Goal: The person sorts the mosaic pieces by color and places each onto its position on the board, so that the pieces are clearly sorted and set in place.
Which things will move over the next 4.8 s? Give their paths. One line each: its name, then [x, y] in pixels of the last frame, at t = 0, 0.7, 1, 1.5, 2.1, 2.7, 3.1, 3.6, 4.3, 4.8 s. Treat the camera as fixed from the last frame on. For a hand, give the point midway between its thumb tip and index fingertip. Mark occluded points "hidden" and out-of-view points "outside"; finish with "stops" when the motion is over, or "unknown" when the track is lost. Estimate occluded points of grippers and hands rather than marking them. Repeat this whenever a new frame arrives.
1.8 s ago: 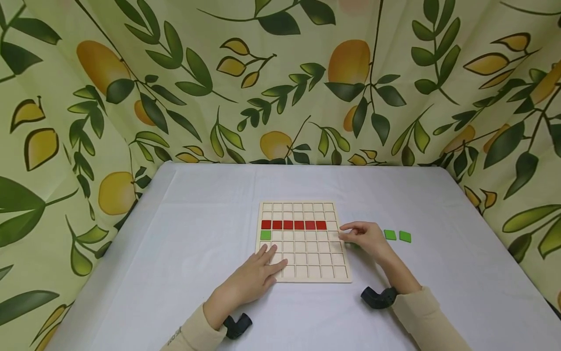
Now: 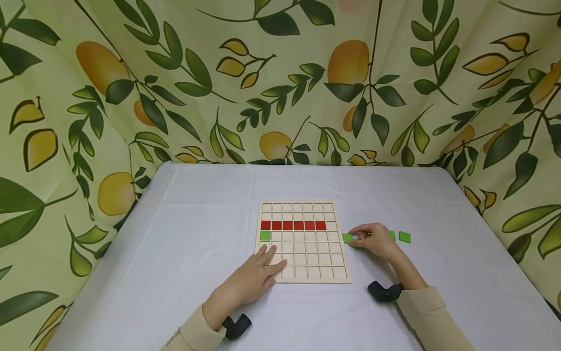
green square mosaic tile: [348, 238] [348, 233] [346, 232] [339, 232] [331, 233] [325, 232] [321, 233] [317, 232] [310, 233] [303, 234]
right hand: [354, 241] [355, 236] [353, 235] [345, 235] [338, 236] [330, 236] [326, 236] [321, 236] [314, 237] [307, 238]

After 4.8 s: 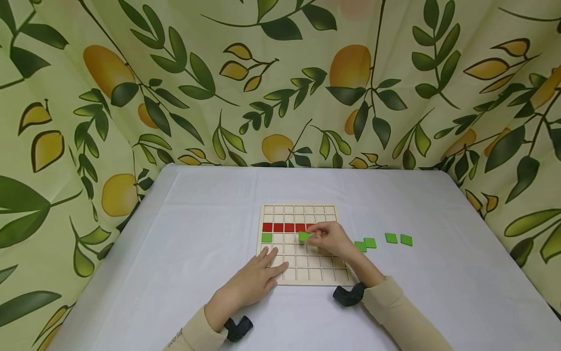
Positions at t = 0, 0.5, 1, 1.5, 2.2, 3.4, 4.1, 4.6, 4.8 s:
green square mosaic tile: [304, 236] [297, 237] [288, 237] [283, 237] stops
right hand: [308, 240] [301, 241] [291, 242] [285, 242] [282, 241] [284, 239] [305, 248] [321, 249] [325, 248]

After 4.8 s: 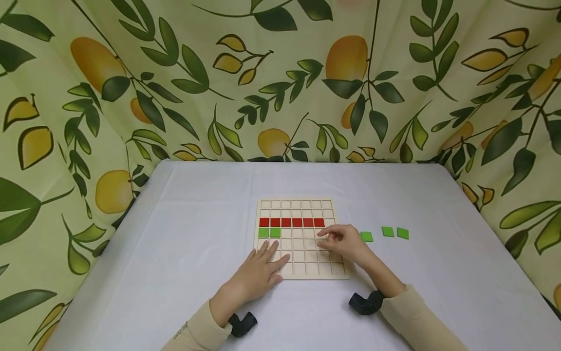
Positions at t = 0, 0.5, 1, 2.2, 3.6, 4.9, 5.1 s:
green square mosaic tile: [357, 241] [357, 241] [357, 241] [357, 241] [356, 239] [339, 238] [337, 238]
right hand: [322, 243] [334, 244] [344, 244] [362, 241] [363, 244] [346, 242] [344, 241]

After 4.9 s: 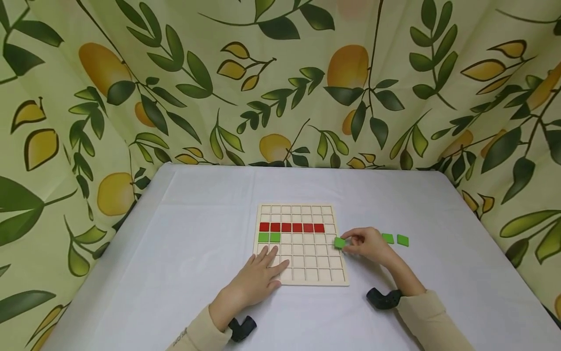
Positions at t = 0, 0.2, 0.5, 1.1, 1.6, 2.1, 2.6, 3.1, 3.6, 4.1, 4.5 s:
green square mosaic tile: [339, 243] [337, 243] [334, 243] [325, 240] [320, 240] [315, 239] [308, 239] [304, 239] [300, 238] [295, 237] [291, 237]
right hand: [347, 247] [344, 247] [340, 246] [332, 245] [326, 244] [321, 244] [314, 244] [309, 243] [306, 243] [299, 242] [295, 241]

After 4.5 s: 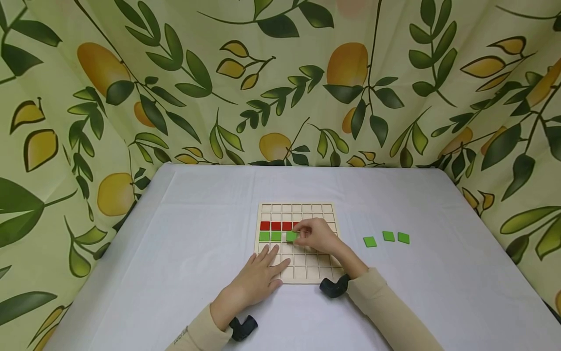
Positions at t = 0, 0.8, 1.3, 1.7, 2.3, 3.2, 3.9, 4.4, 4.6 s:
right hand: [296, 240] [291, 241] [290, 240] [291, 240] [291, 240] [306, 244] [319, 245] [331, 243] [335, 243]

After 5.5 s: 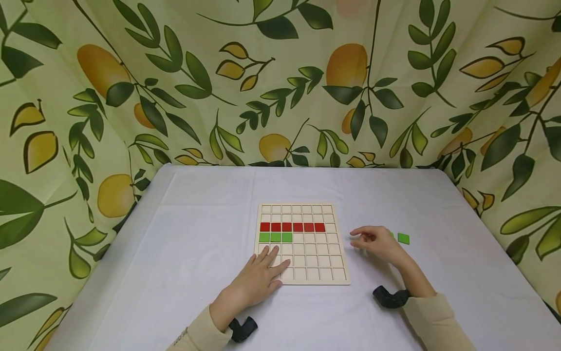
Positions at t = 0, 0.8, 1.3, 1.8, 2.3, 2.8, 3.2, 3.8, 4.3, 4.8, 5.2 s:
green square mosaic tile: [370, 242] [370, 242] [370, 242] [370, 243] [369, 241] [367, 239] [363, 238] [357, 237] [350, 236] [344, 234] [340, 234]
right hand: [355, 241] [368, 243] [375, 246] [379, 246] [378, 247] [376, 244] [372, 242] [365, 240] [359, 239] [354, 238] [349, 237]

